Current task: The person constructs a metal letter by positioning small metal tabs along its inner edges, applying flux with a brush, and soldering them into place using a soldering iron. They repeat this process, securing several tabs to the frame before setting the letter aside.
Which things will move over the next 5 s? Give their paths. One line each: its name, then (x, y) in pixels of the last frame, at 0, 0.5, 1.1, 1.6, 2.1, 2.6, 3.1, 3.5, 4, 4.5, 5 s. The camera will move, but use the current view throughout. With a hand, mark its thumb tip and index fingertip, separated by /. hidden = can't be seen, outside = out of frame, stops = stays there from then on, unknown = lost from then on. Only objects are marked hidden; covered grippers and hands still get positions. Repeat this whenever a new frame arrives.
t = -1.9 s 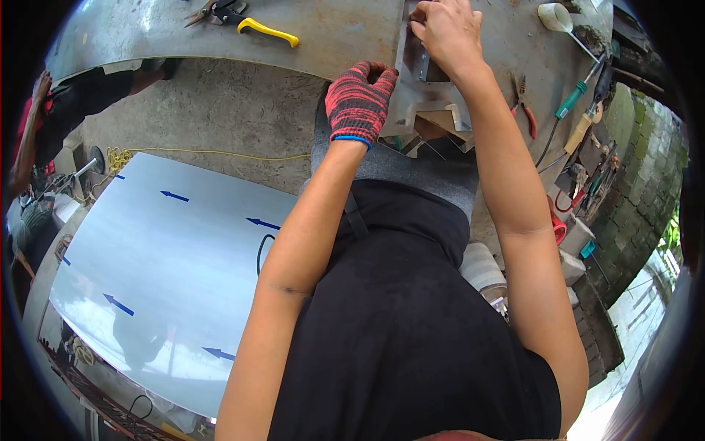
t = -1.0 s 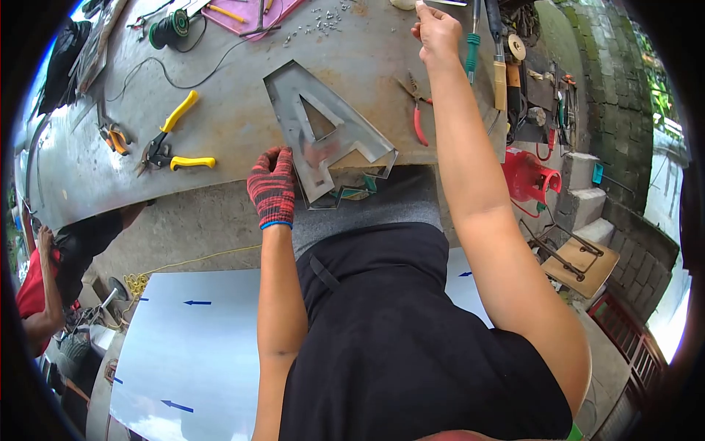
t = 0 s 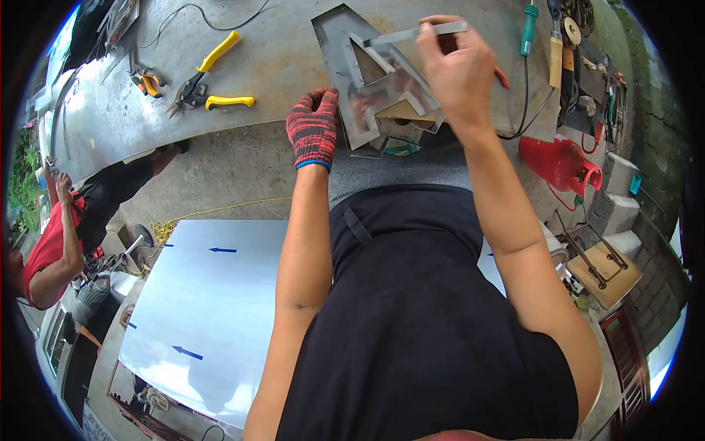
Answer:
sheet-metal letter A: (371, 79) (358, 79) (356, 79) (354, 79) (353, 78) (372, 81) stops
thin metal flux brush: (414, 33) (364, 64) (369, 62) (367, 67) (365, 65) outside outside hidden hidden hidden hidden
green-handled soldering iron: (530, 15) (530, 15) (530, 15) (530, 15) (530, 15) (531, 15) (533, 15) (540, 15) (498, 94) (414, 137) (406, 135)
right hand: (427, 25)/(430, 23) (369, 62)/(374, 60) (375, 58)/(380, 57) (371, 66)/(377, 63) (369, 64)/(375, 62) outside (526, 12)/(547, 26) (533, 34)/(531, 37) (509, 132)/(517, 99) (431, 172)/(429, 135) (425, 170)/(422, 134)

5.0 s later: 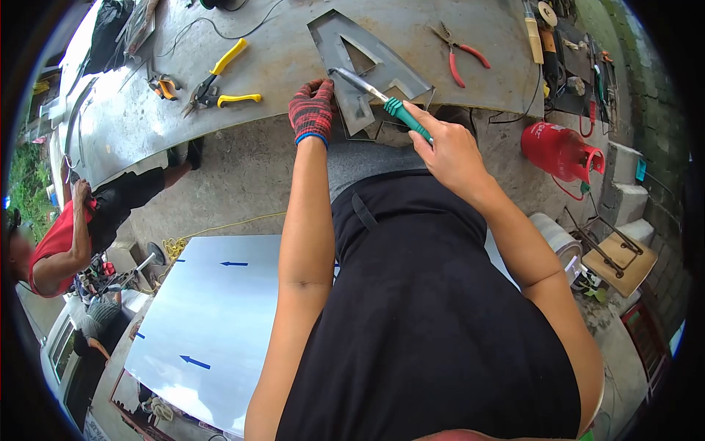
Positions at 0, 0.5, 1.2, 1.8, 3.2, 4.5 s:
green-handled soldering iron: (394, 107) (391, 107) (390, 108) (388, 109) (391, 107) (461, 49)
right hand: (415, 136)/(408, 104) (412, 136)/(404, 101) (408, 139)/(405, 107) (407, 139)/(403, 107) (409, 137)/(407, 106) (477, 90)/(479, 66)

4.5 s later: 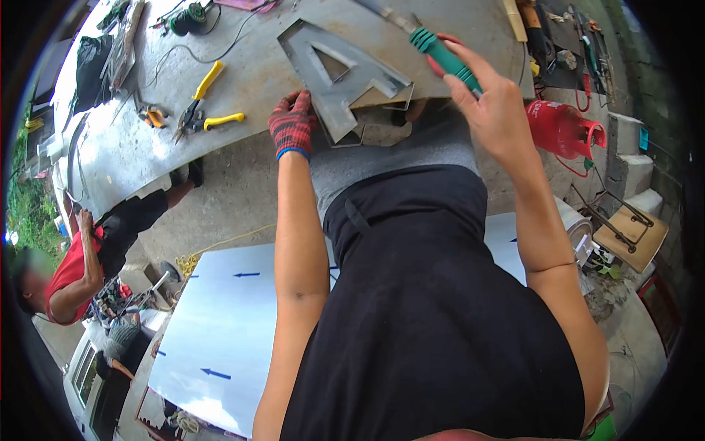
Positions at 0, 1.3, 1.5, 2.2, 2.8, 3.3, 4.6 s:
sheet-metal letter A: (338, 78) (341, 74) (335, 72) (327, 68) stops
green-handled soldering iron: (425, 41) outside stops
left hand: (305, 93)/(303, 93) (306, 93)/(305, 95) (306, 94)/(305, 97) (317, 109)/(309, 106) (308, 99)/(308, 104) (308, 97)/(308, 102) (312, 92)/(309, 99)
right hand: (447, 82)/(447, 55) (435, 25)/(435, 10) (366, 80)/(353, 65) (339, 72)/(340, 66) (339, 69)/(339, 64) stops

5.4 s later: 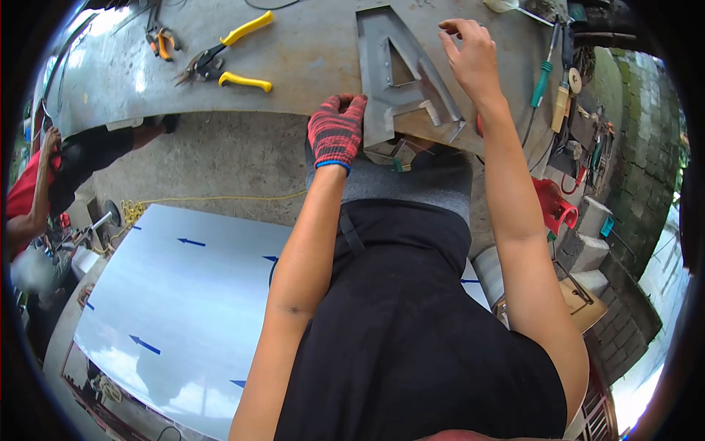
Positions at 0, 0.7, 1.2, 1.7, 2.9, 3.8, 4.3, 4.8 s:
sheet-metal letter A: (403, 79) (403, 81) (403, 80) (402, 80) (399, 83) (397, 82) (390, 79) (388, 80)
thin metal flux brush: (533, 15) (533, 15) (533, 15) (533, 15) hidden hidden (441, 83) (405, 89)
right hand: (444, 32)/(444, 25) (423, 5)/(427, 1) (413, 2)/outside (407, 19)/(411, 17) (516, 40)/(516, 42) (549, 20)/(550, 24) (458, 78)/(458, 76) (415, 86)/(419, 84)

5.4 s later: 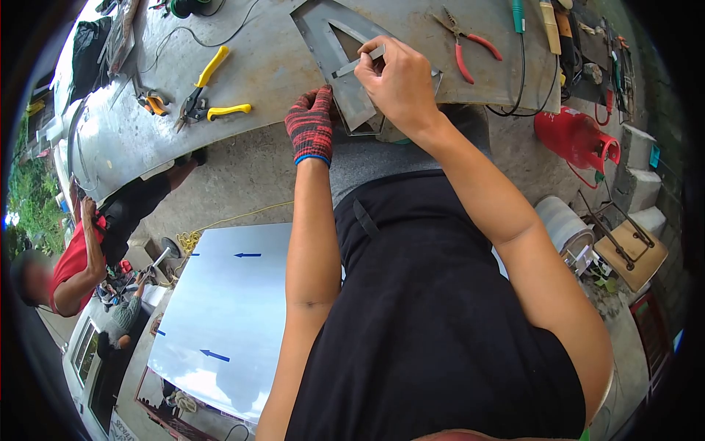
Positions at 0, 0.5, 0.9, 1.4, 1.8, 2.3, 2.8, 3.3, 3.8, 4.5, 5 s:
sheet-metal letter A: (347, 61) (347, 63) (348, 61) (358, 61) stops
thin metal flux brush: (355, 65) (351, 68) (351, 66) outside outside stops
large wooden-handled soldering iron: (545, 4) (545, 4) (545, 4) (545, 4) (545, 4) (549, 1) (507, 70) (433, 134) (431, 123) (427, 125) (425, 125)
right hand: (363, 60)/(367, 57) (358, 63)/(364, 60) (359, 62)/(364, 57) outside outside (545, 14)/(555, 10) (519, 117)/(519, 95) (453, 166)/(457, 145) (450, 154)/(450, 135) stops

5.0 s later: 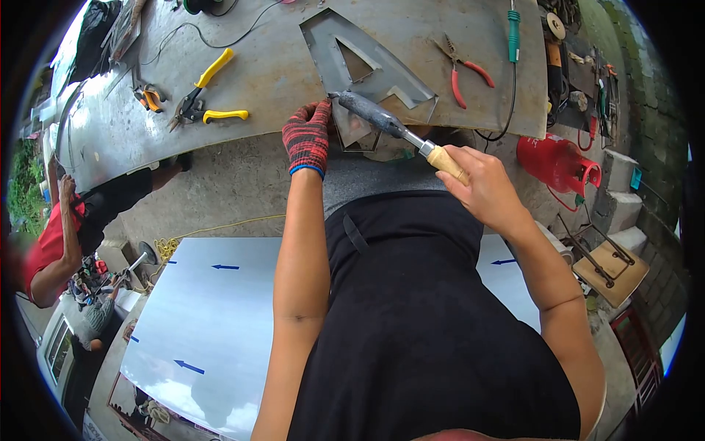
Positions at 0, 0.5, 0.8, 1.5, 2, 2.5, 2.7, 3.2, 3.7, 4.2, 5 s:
large wooden-handled soldering iron: (421, 144) (423, 143) (423, 143) (424, 141) (428, 140) (643, 76) hidden (601, 31) (602, 43) (599, 48) (564, 37)
right hand: (443, 175)/(446, 152) (443, 173)/(448, 161) (443, 173)/(449, 163) (445, 172)/(451, 165) (447, 171)/(453, 164) (553, 85)/(560, 73) (561, 50)/(568, 49) (536, 41)/(537, 37) (526, 45)/(539, 34) (526, 45)/(538, 38) (540, 34)/(548, 34)

